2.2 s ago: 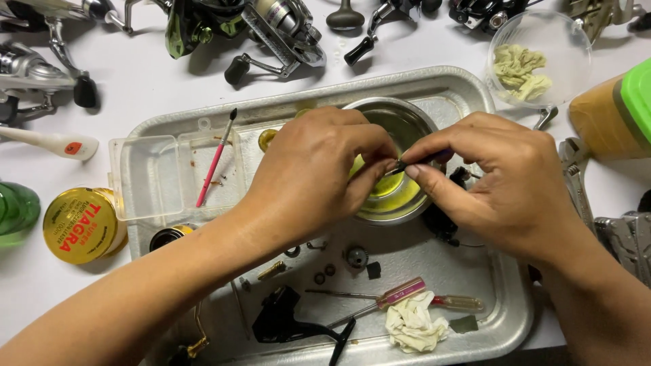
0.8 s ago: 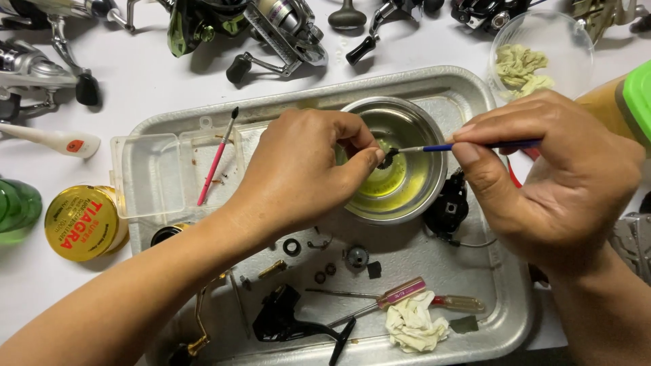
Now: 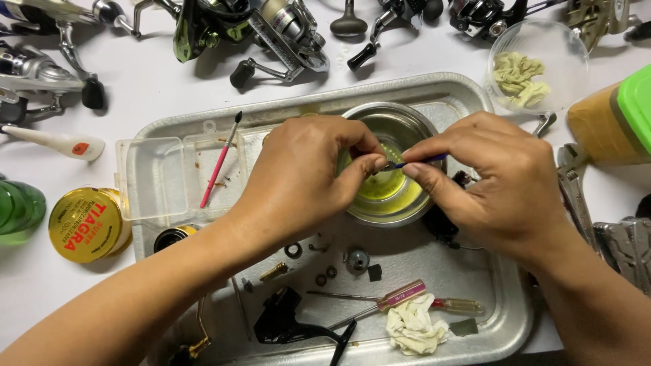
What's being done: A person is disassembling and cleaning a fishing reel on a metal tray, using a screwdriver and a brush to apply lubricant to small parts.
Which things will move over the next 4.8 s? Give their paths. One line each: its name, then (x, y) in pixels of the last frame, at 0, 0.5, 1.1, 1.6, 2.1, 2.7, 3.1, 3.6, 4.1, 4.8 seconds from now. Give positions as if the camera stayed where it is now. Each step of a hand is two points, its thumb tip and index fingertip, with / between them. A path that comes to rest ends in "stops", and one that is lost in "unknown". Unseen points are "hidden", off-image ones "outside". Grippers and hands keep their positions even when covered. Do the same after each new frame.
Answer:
small dark gear: (389, 166) (401, 160) (392, 164) (373, 167) (376, 170) hidden hidden hidden hidden hidden
blue-handled brush: (429, 160) (436, 164) (435, 188) (429, 170) (438, 170) (419, 151) (370, 139) stops
crumpled white tissue: (415, 325) (415, 325) (415, 325) (415, 325) (415, 325) (415, 325) (415, 325) (405, 324) (472, 325) (589, 197)
left hand: (379, 162)/(378, 161) (399, 158)/(386, 150) (389, 174)/(395, 160) (367, 178)/(374, 156) (365, 182)/(374, 157) (363, 156)/(349, 159) (373, 173)/(349, 151) (352, 198)/(344, 184) (353, 187)/(345, 170) (386, 207)/(383, 200)
right hand: (403, 167)/(409, 155) (405, 158)/(414, 156) (391, 174)/(404, 168) (399, 173)/(412, 165) (417, 168)/(433, 166) (420, 142)/(453, 108) (424, 272)/(425, 228) (432, 334)/(410, 312) (481, 320)/(499, 325) (622, 201)/(616, 167)

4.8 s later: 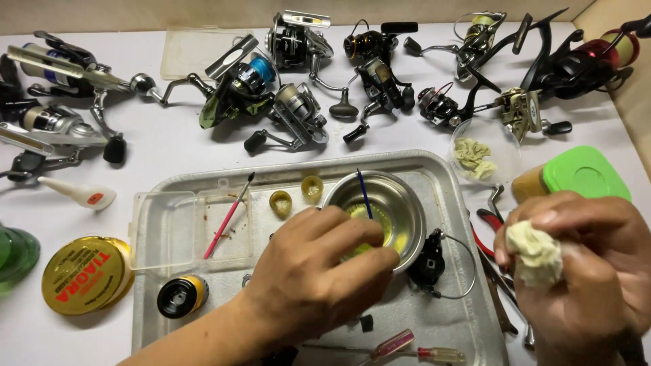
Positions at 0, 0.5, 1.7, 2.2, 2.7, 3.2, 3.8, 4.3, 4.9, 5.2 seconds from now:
crumpled white tissue: (534, 253) (439, 228) (400, 245) (405, 260) (404, 241) (395, 252) (386, 245) (389, 244) (385, 238) (402, 254)
left hand: (393, 259)/(390, 253) (384, 240)/(373, 227) (384, 248)/(381, 244) (391, 262)/(405, 242) (412, 287)/(381, 247) (393, 262)/(374, 258) (365, 251)/(380, 247) (391, 262)/(371, 253) (388, 259)/(383, 222) (388, 261)/(399, 241)
right hand: (555, 256)/(547, 232) (456, 235)/(462, 219) (399, 250)/(390, 235) (399, 258)/(398, 269) (405, 247)/(403, 221) (403, 253)/(396, 236) (396, 262)/(397, 248) (406, 259)/(403, 253) (399, 253)/(401, 238) (402, 259)/(409, 239)

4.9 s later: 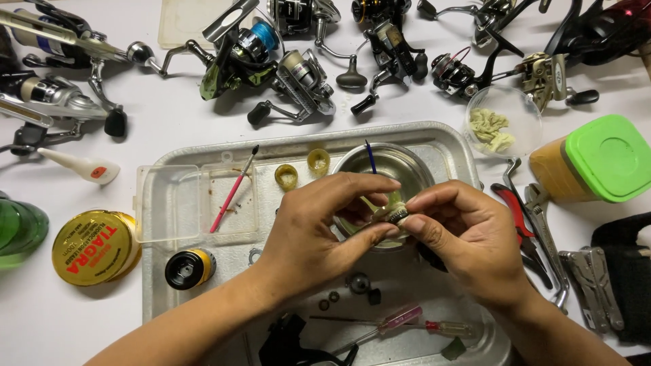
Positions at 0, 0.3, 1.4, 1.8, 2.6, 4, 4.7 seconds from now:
small dark gear: (398, 216) (400, 223) (396, 229) (397, 223) hidden (396, 219) hidden
crumpled white tissue: (395, 208) (413, 224) (418, 240) (426, 233) (406, 231) (435, 233) (422, 229)
left hand: (398, 229)/(394, 189) (398, 231)/(410, 209) (402, 243)/(403, 225) (398, 234)/(395, 222) (390, 227)/(393, 208) (390, 227)/(392, 205) (395, 229)/(376, 218)
right hand: (409, 224)/(411, 209) (411, 230)/(419, 210) (416, 222)/(423, 212) (425, 212)/(427, 199) (395, 236)/(410, 216) (426, 223)/(437, 209) (409, 235)/(417, 217)

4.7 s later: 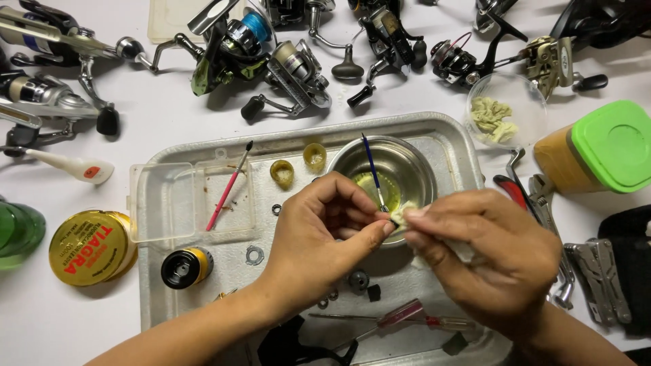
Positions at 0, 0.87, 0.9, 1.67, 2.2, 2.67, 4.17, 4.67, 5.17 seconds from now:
small dark gear: hidden (380, 209) (379, 209) (365, 191) (362, 203) (381, 226) (424, 268) (417, 308) hidden
crumpled white tissue: (419, 228) (414, 238) (414, 238) hidden hidden outside (432, 304) (422, 341) (448, 288)
left hand: (392, 228)/(373, 217) (375, 213)/(365, 196) (375, 213)/(366, 196) (369, 199)/(359, 179) (367, 208)/(356, 191) (384, 235)/(372, 212) (366, 246)/(391, 241) (392, 251)/(391, 220) (422, 338)/(433, 288)
right hand: (406, 234)/(414, 216) (400, 231)/(399, 212) (398, 234)/(396, 216) unknown

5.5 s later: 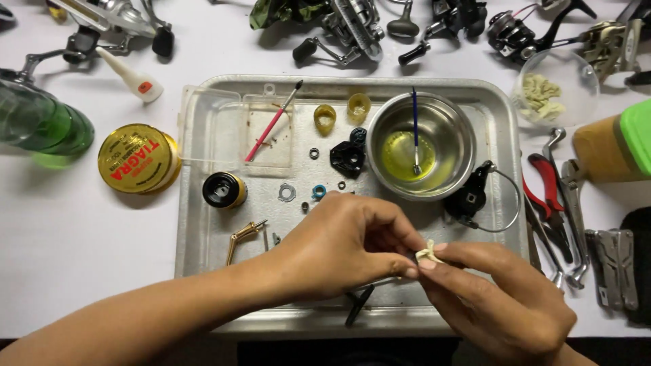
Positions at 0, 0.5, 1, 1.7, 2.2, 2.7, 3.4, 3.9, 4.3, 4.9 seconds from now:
small dark gear: hidden hidden (419, 261) (482, 252) (498, 257) hidden hidden hidden (462, 256) (467, 249)
crumpled white tissue: (428, 253) (409, 276) (456, 235) (460, 245) stops
black reel body with foot stem: (351, 300) (351, 300) (351, 300) (351, 300) (311, 277) (306, 279) (295, 278) (318, 271) (325, 270) (332, 269)
left hand: (421, 275)/(424, 255) (405, 279)/(408, 261) (407, 265)/(414, 238) (264, 242)/(276, 231) (290, 310)/(306, 243) (294, 304)/(312, 248) (295, 311)/(294, 245) (317, 305)/(312, 237) (327, 304)/(317, 240) (294, 272)/(287, 235)
right hand: (427, 278)/(428, 262) (413, 294)/(413, 281) (438, 274)/(441, 251) (479, 261)/(491, 259) (502, 268)/(507, 254) (495, 266)/(508, 259) (475, 255)/(490, 263) (462, 267)/(479, 264) (470, 269)/(472, 252) (472, 259)/(480, 244)

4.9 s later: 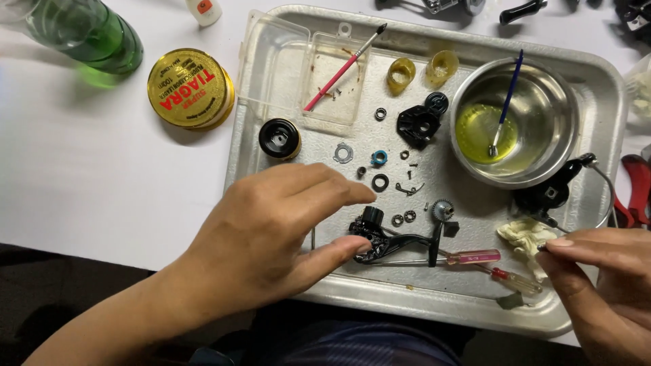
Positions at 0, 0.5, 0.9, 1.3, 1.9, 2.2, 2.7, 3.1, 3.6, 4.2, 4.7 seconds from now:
small dark gear: (543, 247) (452, 214) (418, 154) (279, 10) (302, 42) (403, 133) (415, 183) (416, 182) (417, 190) stops
pink-handled brush: (345, 68) (345, 68) (345, 68) (321, 90) (381, 34) (633, 92) (624, 211) (559, 229) (526, 243) (512, 241) (517, 238)
left hand: (372, 242)/(369, 200) (436, 213)/(455, 203) (410, 161)/(410, 144) (268, 24)/(272, 6) (297, 59)/(294, 10) (394, 134)/(410, 118) (410, 188)/(419, 172) (407, 187)/(412, 170) (408, 194)/(407, 179) (410, 194)/(404, 181) (409, 202)/(404, 181)
right hand: (546, 259)/(563, 245) (471, 269)/(450, 238) (451, 177)/(452, 165) (347, 53)/(353, 62) (385, 20)/(394, 8) (624, 89)/(623, 80) (650, 208)/(650, 190) (561, 230)/(568, 216) (516, 232)/(532, 223) (513, 236)/(527, 226) (513, 235)/(533, 224)

